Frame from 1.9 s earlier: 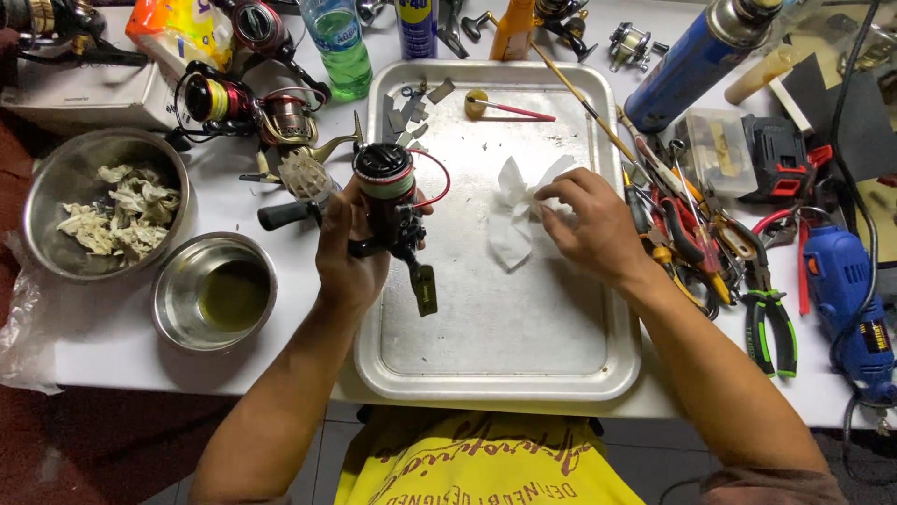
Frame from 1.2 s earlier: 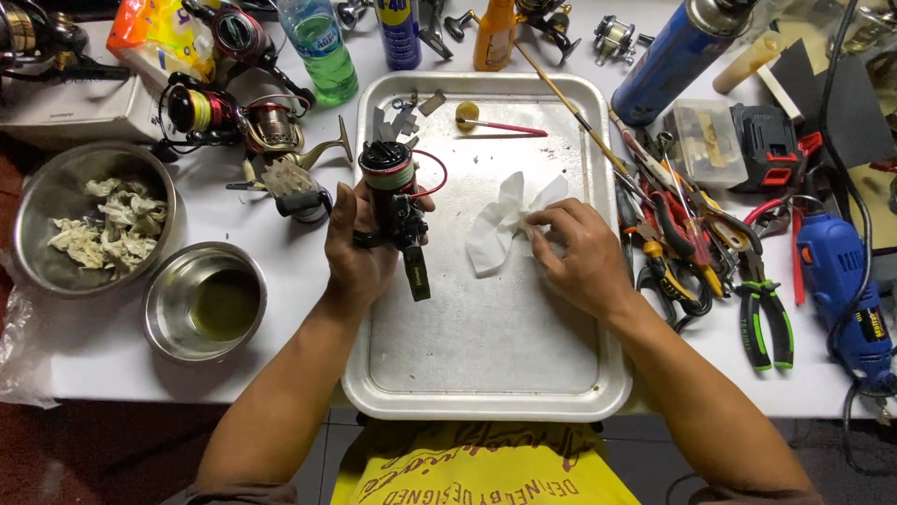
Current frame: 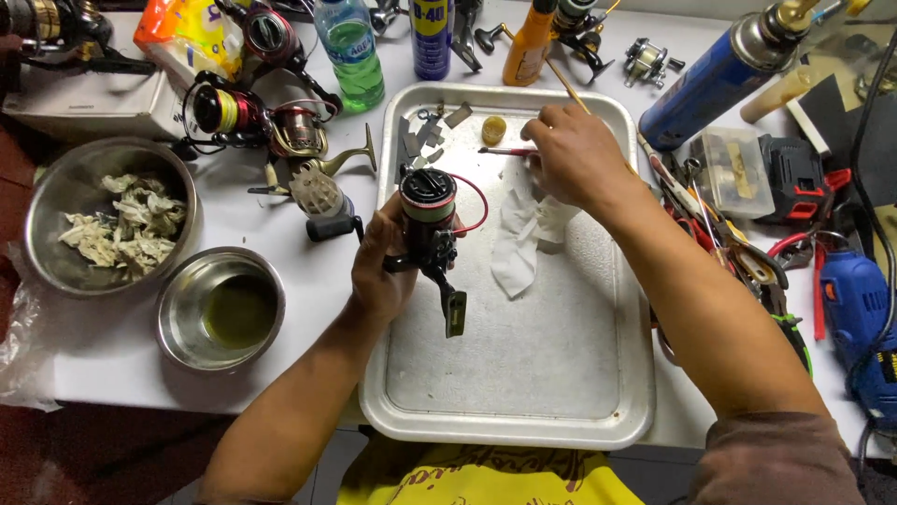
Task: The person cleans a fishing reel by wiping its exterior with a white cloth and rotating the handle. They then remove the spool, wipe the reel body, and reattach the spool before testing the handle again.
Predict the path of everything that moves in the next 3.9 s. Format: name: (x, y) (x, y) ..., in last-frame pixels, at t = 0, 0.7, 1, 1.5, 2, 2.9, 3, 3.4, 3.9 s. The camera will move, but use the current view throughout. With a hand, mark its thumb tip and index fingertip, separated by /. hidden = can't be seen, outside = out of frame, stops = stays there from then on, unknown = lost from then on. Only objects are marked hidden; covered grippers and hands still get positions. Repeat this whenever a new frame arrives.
black and red spinning reel with green line: (430, 231) (434, 230) (435, 230) (435, 229) (435, 229) (511, 214) (517, 215) (573, 211) (570, 218)
small red-handled brush: (516, 151) (530, 130) (529, 131) (528, 131) (528, 133) (560, 137) stops
left hand: (385, 221)/(437, 182) (388, 212)/(441, 173) (387, 214)/(440, 175) (389, 216)/(438, 177) (388, 212)/(446, 188) (481, 215)/(504, 180) (488, 219)/(507, 176) (484, 230)/(476, 216) (489, 304)/(486, 285)
right hand: (533, 160)/(529, 139) (541, 141)/(548, 128) (541, 143)/(544, 122) (536, 140)/(543, 127) (533, 141)/(538, 121) (572, 251)/(535, 299) (581, 247)/(550, 301) (654, 233)/(622, 298) (632, 240)/(614, 303)

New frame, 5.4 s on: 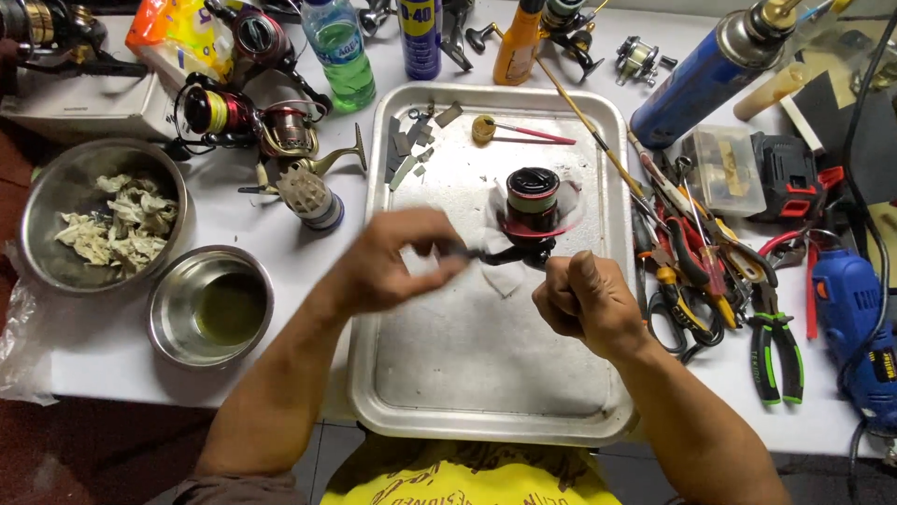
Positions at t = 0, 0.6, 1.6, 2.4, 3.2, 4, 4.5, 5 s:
left hand: (473, 282)/(466, 274) (457, 259)/(448, 250) (425, 208)/(415, 183) (418, 196)/(411, 191) (443, 266)/(446, 198) (475, 318)/(484, 287) (462, 295)/(462, 274) (455, 257)/(442, 252)
right hand: (593, 244)/(580, 309) (593, 254)/(582, 318) (616, 248)/(598, 314) (626, 244)/(603, 313) (619, 242)/(597, 308) (604, 240)/(586, 304) (615, 242)/(592, 305) (617, 247)/(595, 308)

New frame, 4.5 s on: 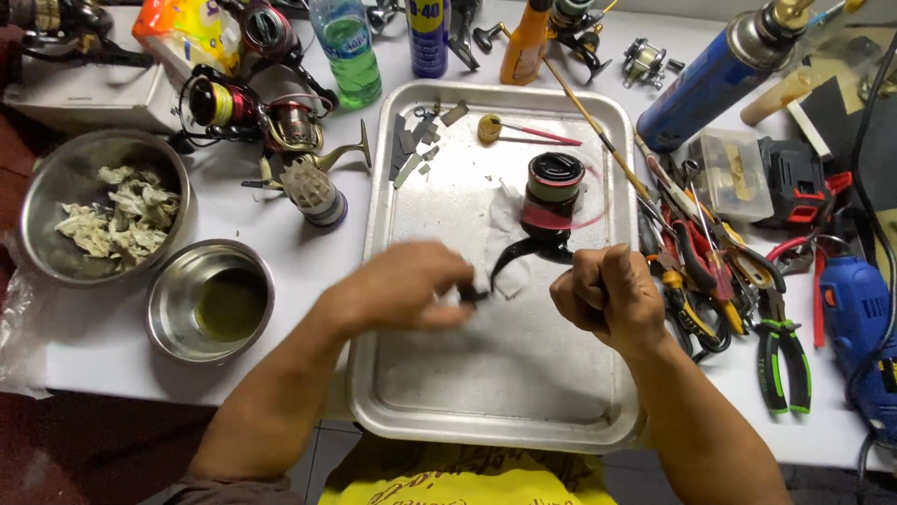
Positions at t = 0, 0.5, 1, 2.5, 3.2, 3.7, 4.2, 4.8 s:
black and red spinning reel with green line: (551, 208) (550, 218) (535, 221) (572, 200) (564, 200) (566, 206) (541, 219) (541, 219)
left hand: (468, 295)/(469, 273) (462, 255)/(449, 251) (476, 278)/(471, 265) (442, 219)/(447, 205) (510, 312)/(508, 258) (483, 297)/(474, 281) (481, 273)/(475, 262) (493, 323)/(481, 307)
right hand: (626, 243)/(601, 308) (628, 248)/(604, 310) (612, 251)/(595, 312) (678, 229)/(637, 297) (643, 231)/(612, 295) (636, 231)/(608, 294) (606, 245)/(590, 310) (609, 253)/(594, 315)

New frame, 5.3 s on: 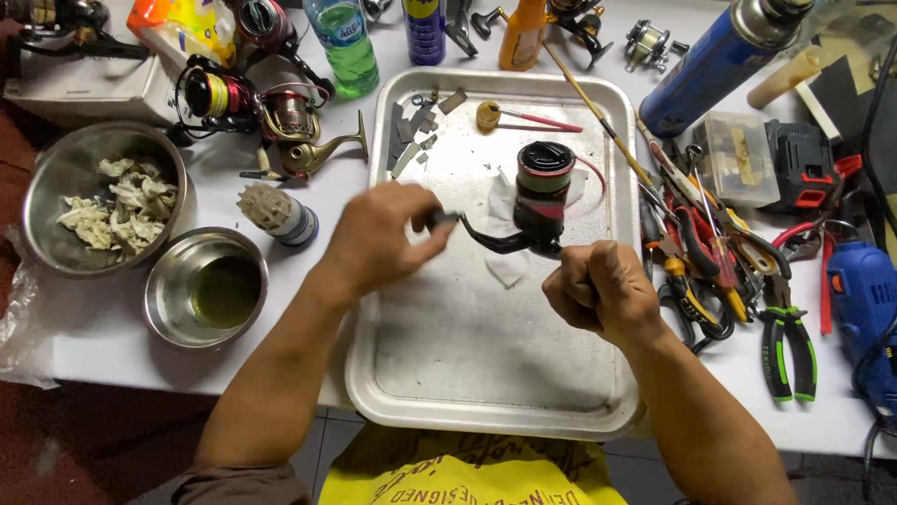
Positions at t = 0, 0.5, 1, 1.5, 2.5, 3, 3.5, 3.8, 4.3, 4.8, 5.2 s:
black and red spinning reel with green line: (541, 198) (537, 200) (535, 202) (532, 196) (542, 196) (535, 198) (527, 207) (511, 220) (481, 253) (474, 256) (472, 252)
left hand: (457, 237)/(445, 233) (479, 275)/(472, 262) (480, 295)/(475, 284) (464, 270)/(447, 259) (414, 178)/(416, 165) (409, 173)/(412, 163) (420, 163)/(439, 171) (440, 230)/(486, 174) (471, 314)/(505, 205) (493, 274)/(487, 192) (493, 270)/(493, 197)
right hand: (610, 232)/(593, 298) (610, 234)/(595, 299) (607, 227)/(592, 291) (604, 222)/(591, 289) (653, 211)/(619, 283) (644, 215)/(613, 285) (635, 222)/(607, 292) (628, 234)/(603, 310) (579, 264)/(572, 316) (538, 257)/(533, 254) (527, 264)/(529, 254)

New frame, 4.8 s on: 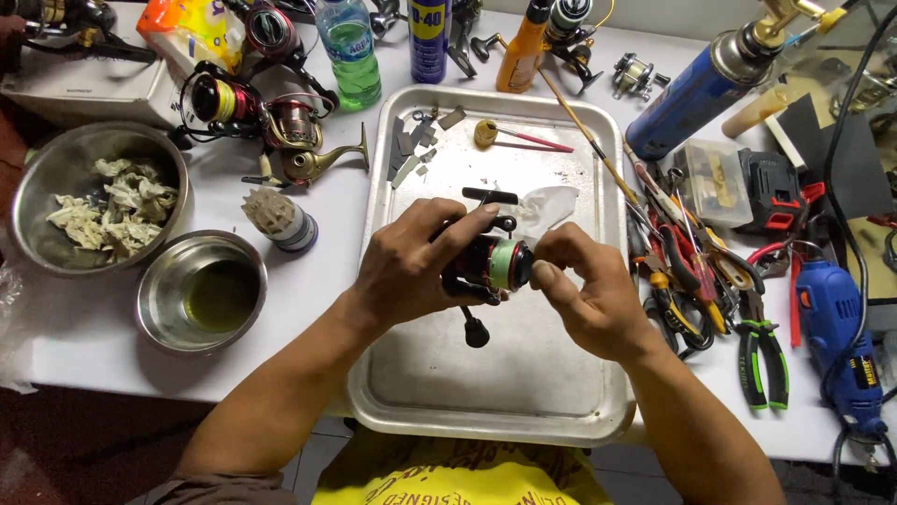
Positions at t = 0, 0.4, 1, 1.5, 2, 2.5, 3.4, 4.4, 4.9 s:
black and red spinning reel with green line: (479, 265) (477, 262) (471, 261) (470, 249) (475, 264) (472, 258) (474, 253) (465, 256) (469, 267)
left hand: (495, 283)/(496, 205) (494, 279)/(500, 210) (493, 307)/(500, 209) (477, 287)/(495, 220) (474, 288)/(497, 228) (477, 281)/(494, 227) (469, 266)/(495, 220) (480, 295)/(492, 243) (485, 301)/(495, 242)
right hand: (541, 267)/(534, 265) (529, 274)/(531, 264) (532, 251)/(529, 239) (527, 240)/(511, 230) (526, 263)/(530, 256) (529, 243)/(528, 245) (522, 265)/(514, 244) (519, 261)/(516, 244) (524, 254)/(517, 247)

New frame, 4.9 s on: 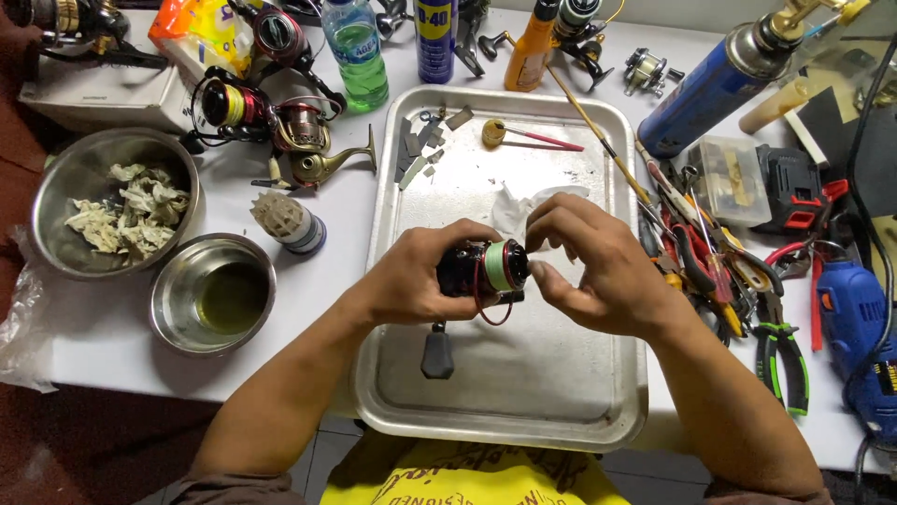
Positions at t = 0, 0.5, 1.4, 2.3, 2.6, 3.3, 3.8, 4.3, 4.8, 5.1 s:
black and red spinning reel with green line: (476, 269) (472, 248) stops
left hand: (493, 303)/(503, 243) (482, 273)/(485, 218) (477, 266)/(489, 219) (483, 241)/(496, 231) (476, 236)/(496, 228) (482, 239)/(492, 225) (489, 243)/(494, 219) (476, 258)/(488, 220) (482, 252)/(492, 226) (480, 248)/(488, 219)
right hand: (532, 256)/(525, 249) (527, 244)/(530, 236) (527, 252)/(524, 240) (538, 251)/(535, 249) (538, 243)/(522, 252) (538, 236)/(533, 230) (539, 242)/(528, 239) (535, 243)/(538, 239) (532, 258)/(525, 251) (530, 245)/(528, 238)

